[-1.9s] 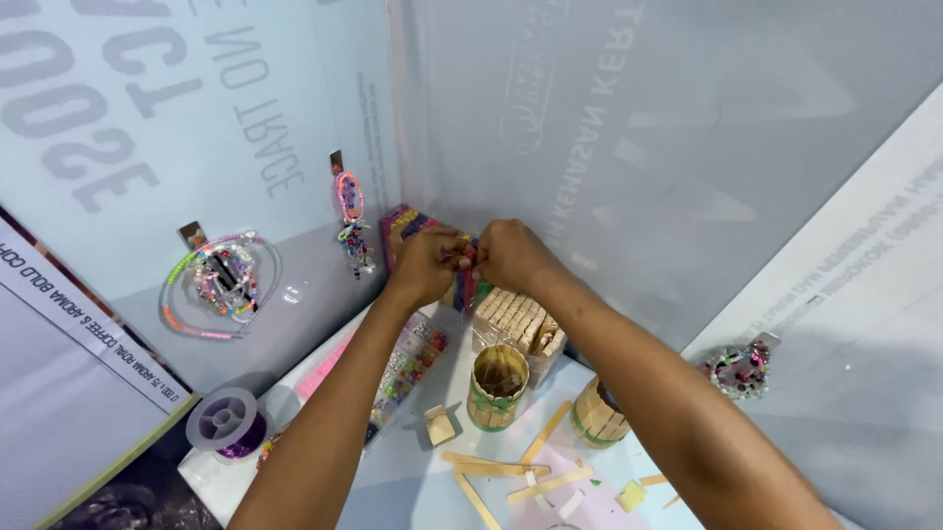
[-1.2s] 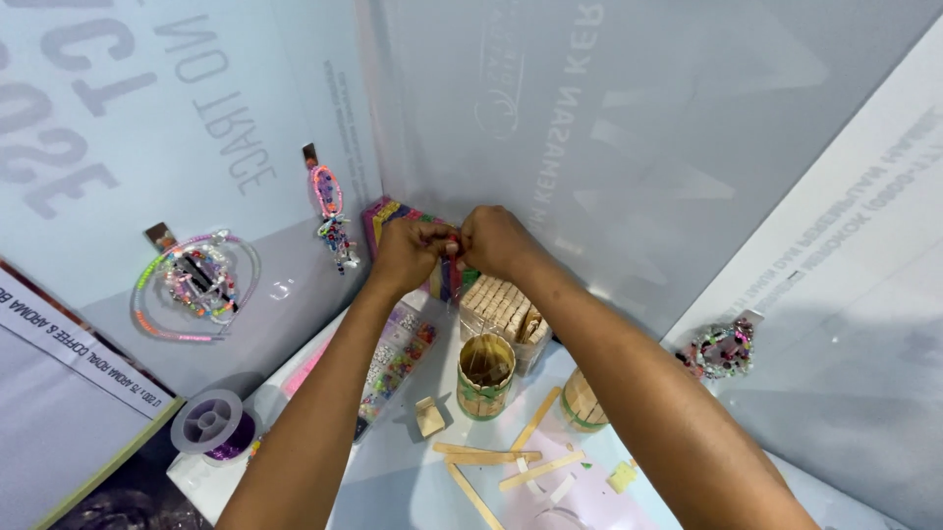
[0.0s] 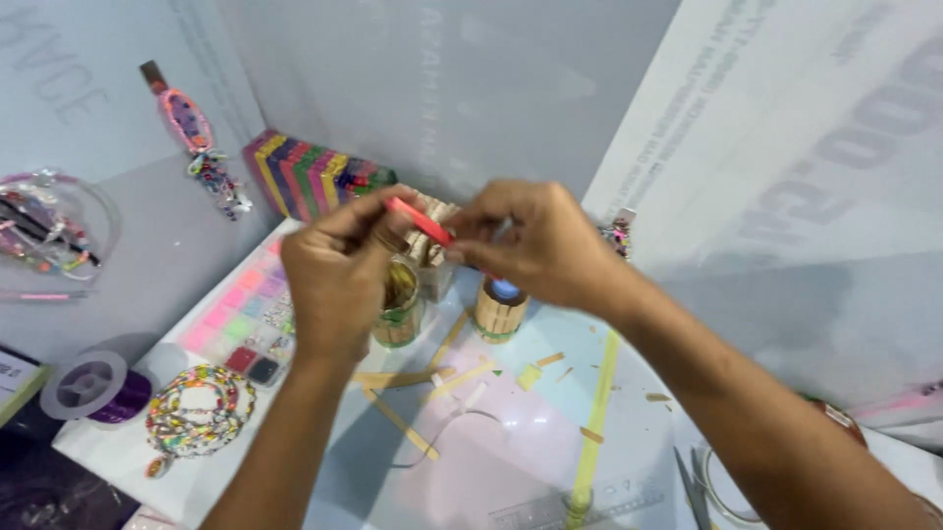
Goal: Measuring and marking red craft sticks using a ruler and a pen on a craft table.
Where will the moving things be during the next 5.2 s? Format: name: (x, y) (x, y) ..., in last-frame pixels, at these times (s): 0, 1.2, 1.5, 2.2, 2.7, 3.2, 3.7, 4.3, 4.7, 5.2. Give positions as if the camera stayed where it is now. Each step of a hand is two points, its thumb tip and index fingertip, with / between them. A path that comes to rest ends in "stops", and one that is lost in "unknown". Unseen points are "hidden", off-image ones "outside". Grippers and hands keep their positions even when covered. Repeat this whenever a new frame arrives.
red craft stick: (421, 222) (561, 382) (502, 389) (518, 387) (529, 393) (529, 396) (518, 398) (523, 401) (557, 445) (571, 454)
pair of red craft sticks: (421, 222) (606, 374) (484, 455) stops
red craft stick: (421, 222) (552, 380) (496, 387) (514, 385) (515, 412) (513, 438) (501, 469) (502, 484) (447, 502) (416, 448)
red craft stick: (421, 222) (555, 381) (497, 388) (514, 385) (520, 412) (524, 431) (513, 465) (517, 477) (467, 492) (460, 481)
red craft stick: hidden hidden hidden hidden hidden hidden hidden (490, 427) (456, 431) (430, 405)
left hand: (408, 209)/(405, 187) (521, 340)/(525, 324) (466, 346)/(466, 331) (491, 358)/(484, 342) (485, 369)/(483, 357) (490, 374)/(489, 370) (498, 390)/(498, 383) (504, 395)/(501, 394) (457, 413)/(453, 405) (522, 447)/(522, 437)
right hand: (445, 257)/(441, 230) (590, 369)/(591, 375) (526, 408)/(511, 423) (534, 410)/(539, 405) (553, 409)/(551, 415) (548, 418)/(544, 412) (545, 424)/(535, 425) (545, 430)/(540, 433) (592, 448)/(583, 453) (641, 521)/(636, 491)

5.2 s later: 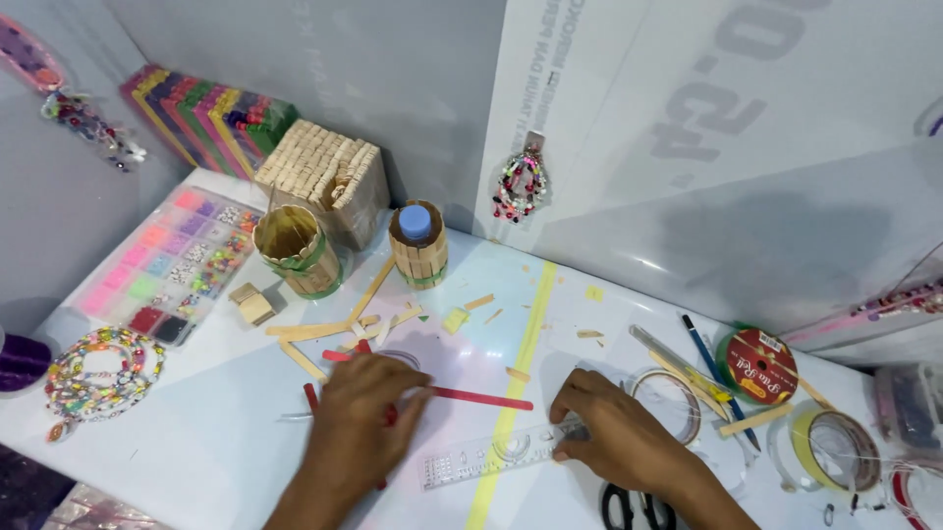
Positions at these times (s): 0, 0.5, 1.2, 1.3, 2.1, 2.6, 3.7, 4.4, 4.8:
red craft stick: (480, 397) (512, 425) (517, 422) (517, 419) (520, 419) (522, 420) (526, 419) (532, 422) (523, 422)
red craft stick: (312, 400) (323, 431) stops
red craft stick: (342, 356) (371, 364) stops
clear plastic ruler: (504, 452) (504, 451) (518, 435) (518, 433) (519, 433) (520, 434) (526, 434) (538, 424) (526, 428)
left hand: (428, 394)/(430, 384) (480, 434)/(497, 428) (507, 453)/(513, 417) (507, 451)/(511, 415) (518, 449)/(519, 414) (520, 448)/(520, 413) (520, 452)/(516, 433) (514, 434)/(513, 434) (517, 446)/(521, 403)
right hand: (560, 457)/(557, 429) (561, 430)/(549, 429) (538, 451)/(533, 409) (538, 447)/(531, 405) (546, 446)/(539, 402) (546, 447)/(539, 403) (542, 439)/(536, 409) (637, 413)/(628, 404) (553, 446)/(556, 419)

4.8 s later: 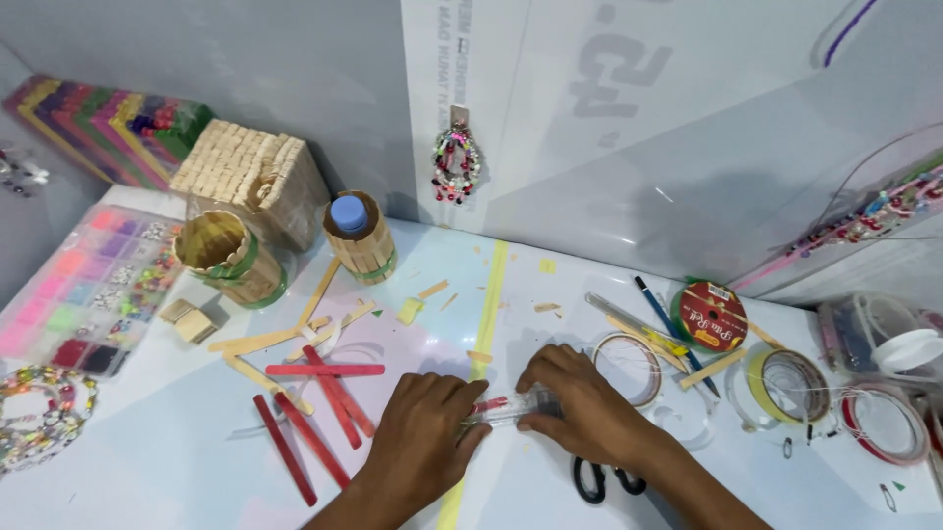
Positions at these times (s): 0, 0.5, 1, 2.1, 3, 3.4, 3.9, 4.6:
clear plastic ruler: (494, 411) (494, 420) (484, 400) (472, 402) (475, 397) (476, 397) (482, 394) (488, 400)
blue pencil: (676, 336) (676, 336) (676, 336) (676, 336) (676, 336) (676, 336) (676, 336) (655, 292)
left hand: (485, 430)/(485, 386) (478, 424)/(485, 421) (474, 412)/(486, 410) (465, 426)/(468, 386) (460, 422)/(465, 391) (460, 421)/(464, 400) (466, 420)/(471, 413) (469, 424)/(472, 416)
right hand: (521, 425)/(521, 397) (514, 421)/(508, 419) (522, 435)/(509, 363) (504, 418)/(492, 380) (510, 414)/(492, 376) (511, 414)/(490, 378) (507, 412)/(489, 377) (680, 315)/(672, 314)

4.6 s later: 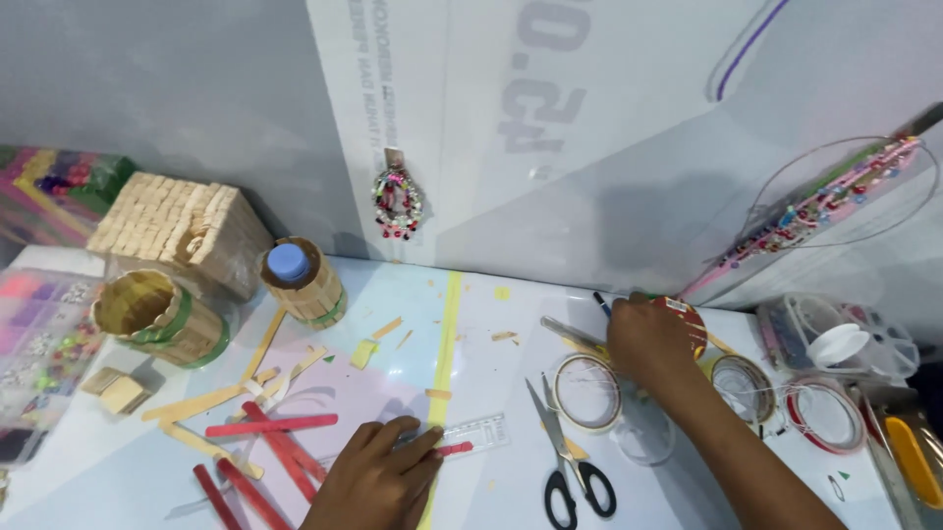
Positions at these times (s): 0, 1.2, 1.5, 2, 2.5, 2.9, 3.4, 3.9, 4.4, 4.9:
blue pencil: (607, 311) (621, 327) (593, 347) (644, 308) (649, 286) (559, 351) (513, 400) (508, 398) (505, 410) (505, 429)
plain wooden craft stick: hidden (564, 390) (550, 403) (567, 392) (585, 381) stops
right hand: (633, 331)/(626, 329) (604, 327)/(602, 326) (559, 372)/(553, 361) (616, 329)/(623, 349) (643, 320)/(651, 345) (535, 380)/(522, 390) (476, 424)/(467, 434) (472, 424)/(469, 445) (471, 432)/(465, 438) (467, 445)/(458, 437)

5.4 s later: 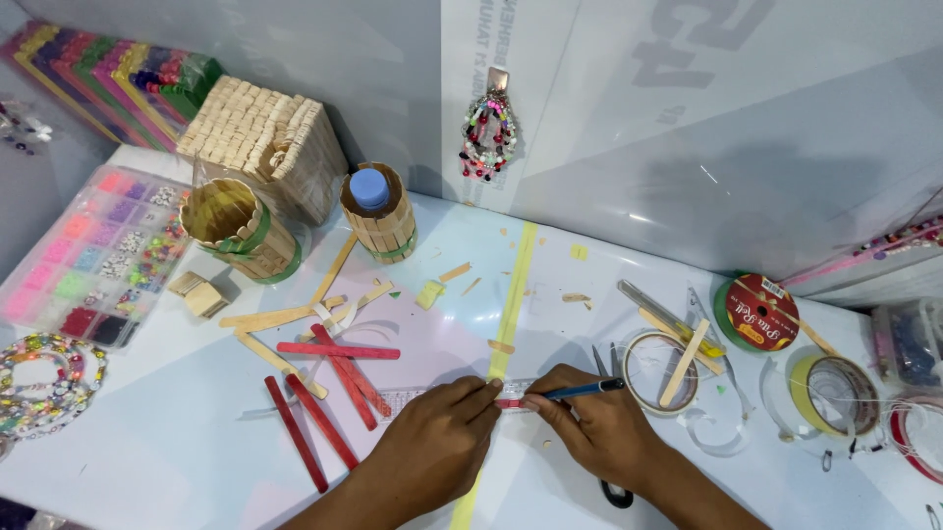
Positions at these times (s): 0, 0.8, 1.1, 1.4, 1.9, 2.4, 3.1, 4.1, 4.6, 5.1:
red craft stick: (505, 403) (506, 403) (502, 403) (505, 404) (502, 404) (504, 404) (487, 404) (499, 412) (497, 416) (491, 419)
blue pencil: (573, 392) (570, 377) (559, 379) (567, 373) (559, 382) (583, 407) (576, 412) (589, 415) (574, 415) (563, 414)
left hand: (486, 424)/(500, 403) (487, 425)/(499, 406) (486, 422)/(498, 406) (485, 421)/(498, 405) (487, 421)/(500, 407) (494, 421)/(502, 410) (484, 423)/(493, 363) (478, 414)/(490, 377) (481, 416)/(505, 379) (482, 411)/(502, 368)
right hand: (532, 402)/(527, 392) (527, 398)/(523, 393) (519, 401)/(512, 393) (526, 396)/(524, 394) (520, 400)/(517, 394) (537, 425)/(538, 374) (535, 423)/(532, 375) (545, 424)/(545, 382) (533, 428)/(528, 382) (527, 430)/(518, 376)

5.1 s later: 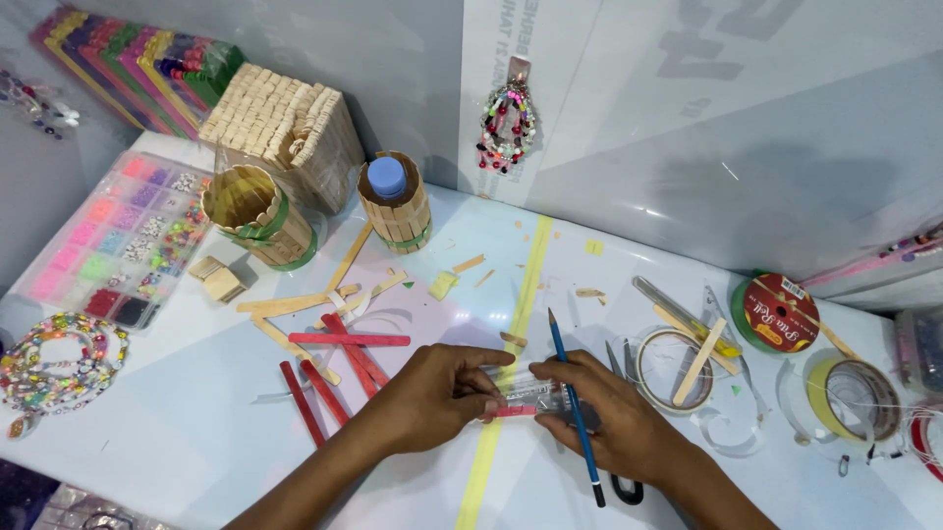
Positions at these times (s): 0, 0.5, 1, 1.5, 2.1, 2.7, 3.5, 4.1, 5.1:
red craft stick: (504, 411) (494, 399) (495, 408) (517, 416) stops
clear plastic ruler: (513, 397) (505, 404) (511, 421) (529, 350) (509, 346) (506, 350) (504, 346) (498, 349) (497, 350)
blue pencil: (576, 408) (592, 410) (650, 414) (683, 378) (630, 413) (621, 421) (614, 424) stops
left hand: (495, 402)/(515, 360) (477, 403)/(496, 377) (476, 399)/(485, 391) (496, 416)/(507, 414) (522, 376)/(529, 369) (518, 377)/(518, 350) (513, 378)/(508, 381) (520, 375)/(521, 370) (520, 376)/(517, 381)
right hand: (539, 423)/(532, 369) (553, 425)/(548, 376) (602, 431)/(594, 374) (619, 397)/(643, 344) (566, 402)/(600, 364) (559, 414)/(594, 372) (553, 415)/(590, 374) stops

